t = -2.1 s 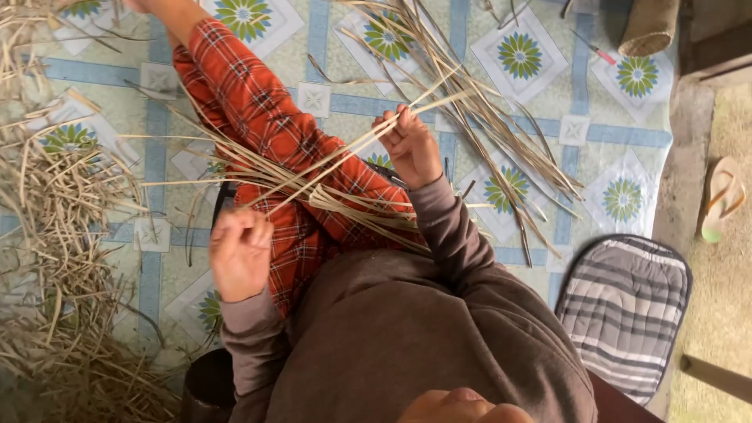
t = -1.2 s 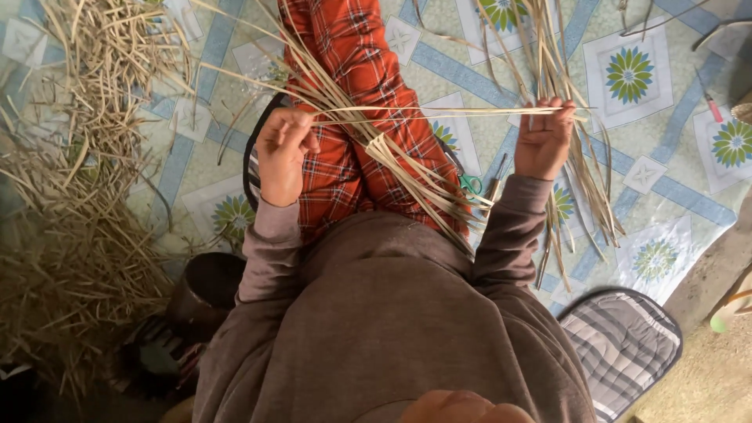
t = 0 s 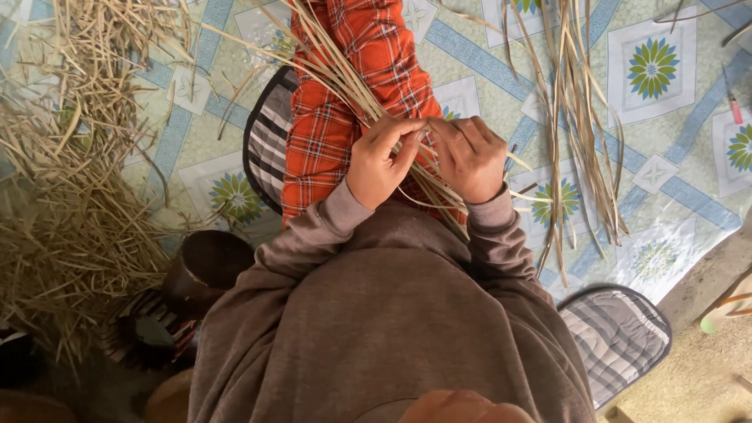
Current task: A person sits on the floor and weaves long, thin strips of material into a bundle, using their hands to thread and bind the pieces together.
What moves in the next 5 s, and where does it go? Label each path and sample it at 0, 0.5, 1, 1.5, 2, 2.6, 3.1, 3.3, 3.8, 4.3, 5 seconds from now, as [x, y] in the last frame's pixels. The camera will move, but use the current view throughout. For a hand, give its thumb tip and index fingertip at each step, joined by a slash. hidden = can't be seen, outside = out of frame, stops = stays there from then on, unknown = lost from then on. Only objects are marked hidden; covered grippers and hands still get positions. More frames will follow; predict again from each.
long thin dried leaf strip: [425, 129] [423, 138] [363, 150] [312, 142] [392, 117] [387, 118] [383, 105] [375, 102] [377, 93] [381, 160] [348, 151]
left hand: [419, 132]/[426, 120] [415, 140]/[413, 150] [344, 157]/[343, 161] [289, 154]/[289, 154] [383, 129]/[387, 113] [401, 129]/[398, 121] [322, 84]/[324, 96] [301, 86]/[304, 92] [251, 85]/[251, 96] [324, 137]/[350, 148] [298, 124]/[304, 124]
right hand: [439, 127]/[428, 117] [455, 115]/[441, 121] [527, 82]/[517, 94] [615, 69]/[598, 78] [399, 125]/[387, 135] [404, 124]/[408, 125] [467, 136]/[467, 139] [478, 137]/[476, 133] [535, 111]/[535, 108] [431, 166]/[431, 174] [426, 184]/[422, 190]

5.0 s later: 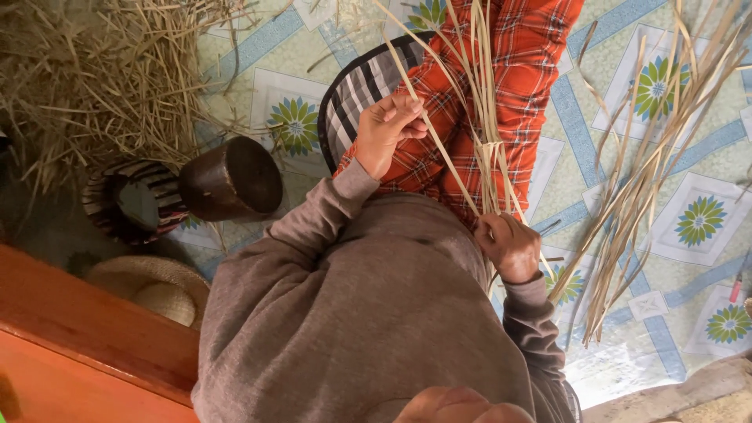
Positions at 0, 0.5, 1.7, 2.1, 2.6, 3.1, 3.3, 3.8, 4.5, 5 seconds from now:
long thin dried leaf strip: [443, 153] [436, 139] [445, 149] [429, 143] [465, 171] [466, 153] [482, 151] [473, 152] [481, 148] [479, 149]
left hand: [419, 104]/[419, 106] [414, 101]/[415, 101] [394, 99]/[389, 93] [487, 174]/[487, 170] [468, 167]/[460, 170] [405, 140]/[405, 139] [418, 138]/[418, 137] [462, 149]/[455, 151] [448, 144]/[442, 145] [452, 145]/[446, 146]
right hand: [490, 218]/[484, 221] [493, 221]/[488, 223] [514, 200]/[514, 203] [497, 185]/[499, 181] [535, 171]/[535, 171] [619, 187]/[620, 186] [643, 188]/[644, 189] [557, 156]/[556, 145] [543, 154]/[543, 155] [523, 152]/[525, 155]

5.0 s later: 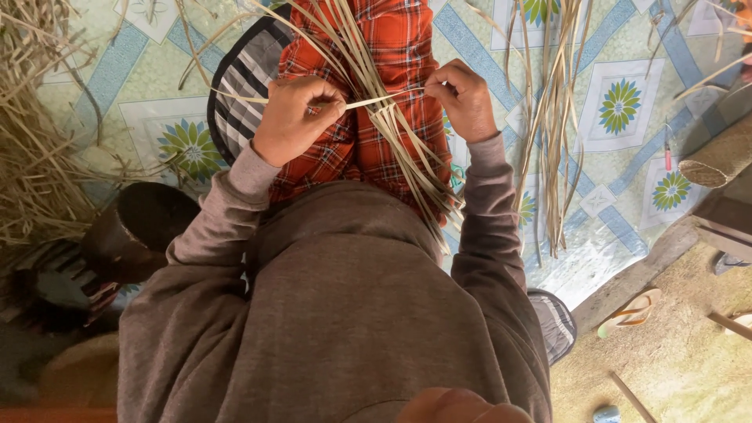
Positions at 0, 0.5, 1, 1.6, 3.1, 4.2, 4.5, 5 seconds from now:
long thin dried leaf strip: [378, 99] [373, 96] [371, 94] [375, 92] [380, 97] [386, 92] [352, 96] [383, 109]
left hand: [345, 106]/[338, 109] [340, 95]/[335, 98] [337, 91]/[332, 95] [341, 94]/[332, 98] [334, 97]/[330, 99] [321, 97]/[316, 98] [321, 98]/[314, 102] [349, 96]/[343, 104]
right hand: [428, 87]/[430, 89] [428, 87]/[429, 85] [423, 90]/[425, 88] [433, 80]/[434, 83] [434, 94]/[435, 92] [529, 56]/[526, 51] [582, 71]/[620, 38] [429, 102]/[433, 112]

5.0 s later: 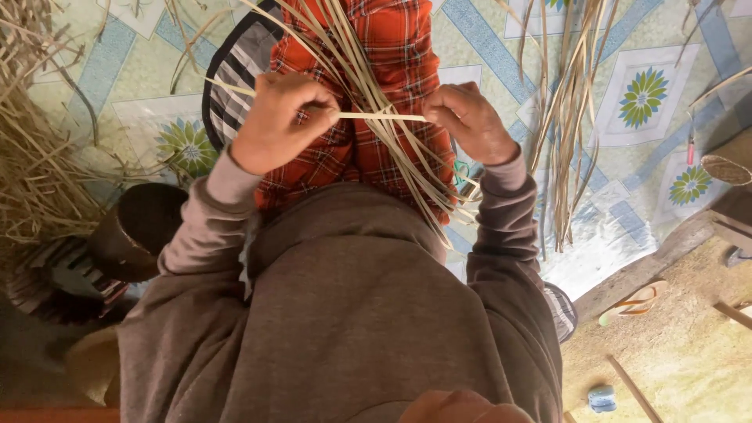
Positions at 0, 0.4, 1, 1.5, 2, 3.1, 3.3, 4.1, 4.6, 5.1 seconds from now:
long thin dried leaf strip: [376, 116] [383, 102] [378, 95] [337, 95] [378, 102] [285, 76] [301, 73] [366, 93] [315, 66] [307, 67]
left hand: [340, 106]/[333, 114] [297, 97]/[293, 96] [312, 90]/[307, 89] [309, 93]/[303, 94] [382, 91]/[376, 101] [126, 85]/[123, 88] [72, 71]/[84, 83] [371, 94]/[368, 91] [346, 78]/[345, 85] outside
right hand: [425, 108]/[429, 117] [495, 105]/[493, 107] [436, 91]/[437, 89] [524, 59]/[520, 66] [441, 86]/[445, 73] [425, 70]/[427, 70] [415, 80]/[414, 77] [393, 94]/[396, 95] [394, 114]/[394, 118] [414, 118]/[413, 117]

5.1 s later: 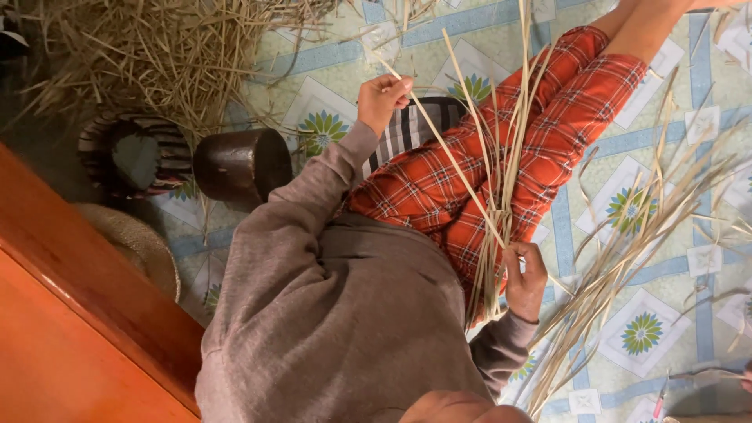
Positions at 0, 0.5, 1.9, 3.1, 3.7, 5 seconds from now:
long thin dried leaf strip: hidden hidden hidden [580, 358] [629, 283] [571, 261]
left hand: [410, 83]/[411, 84] [373, 58]/[375, 56] [478, 237]/[470, 229] [570, 314]/[558, 318] [603, 306]/[615, 311] [562, 189]/[561, 200]
right hand: [507, 252]/[507, 251] [525, 256]/[528, 257] [561, 301]/[559, 303] [654, 393]/[655, 393] [560, 331]/[560, 324] [576, 304]/[581, 294]

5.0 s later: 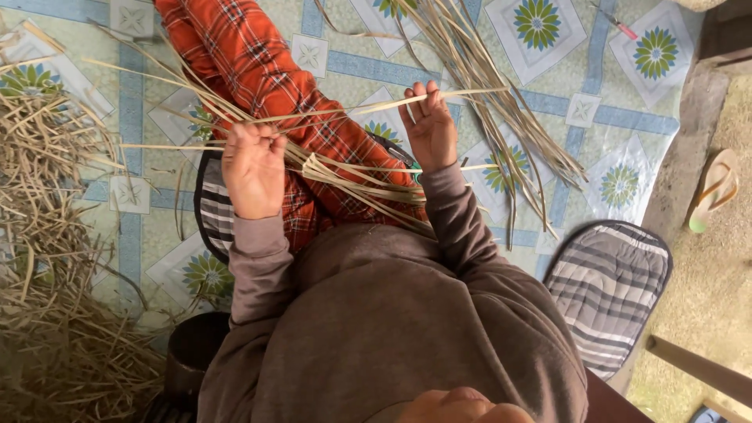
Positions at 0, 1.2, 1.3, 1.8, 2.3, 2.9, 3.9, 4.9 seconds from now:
long thin dried leaf strip: [358, 108] [356, 106] [350, 112] [336, 128] [341, 126] [335, 130] [339, 131] [263, 135]
left hand: [236, 131]/[251, 134] [245, 127]/[244, 125] [255, 126]/[255, 120] [323, 129]/[323, 107] [330, 133]/[332, 118] [317, 146]/[317, 152] [321, 134]/[324, 137] [77, 188]/[78, 181]
right hand: [437, 92]/[429, 81] [495, 82]/[494, 66] [505, 79]/[501, 62] [343, 133]/[334, 121] [352, 127]/[346, 124] [379, 85]/[370, 90] [345, 130]/[346, 130] [381, 110]/[382, 107]

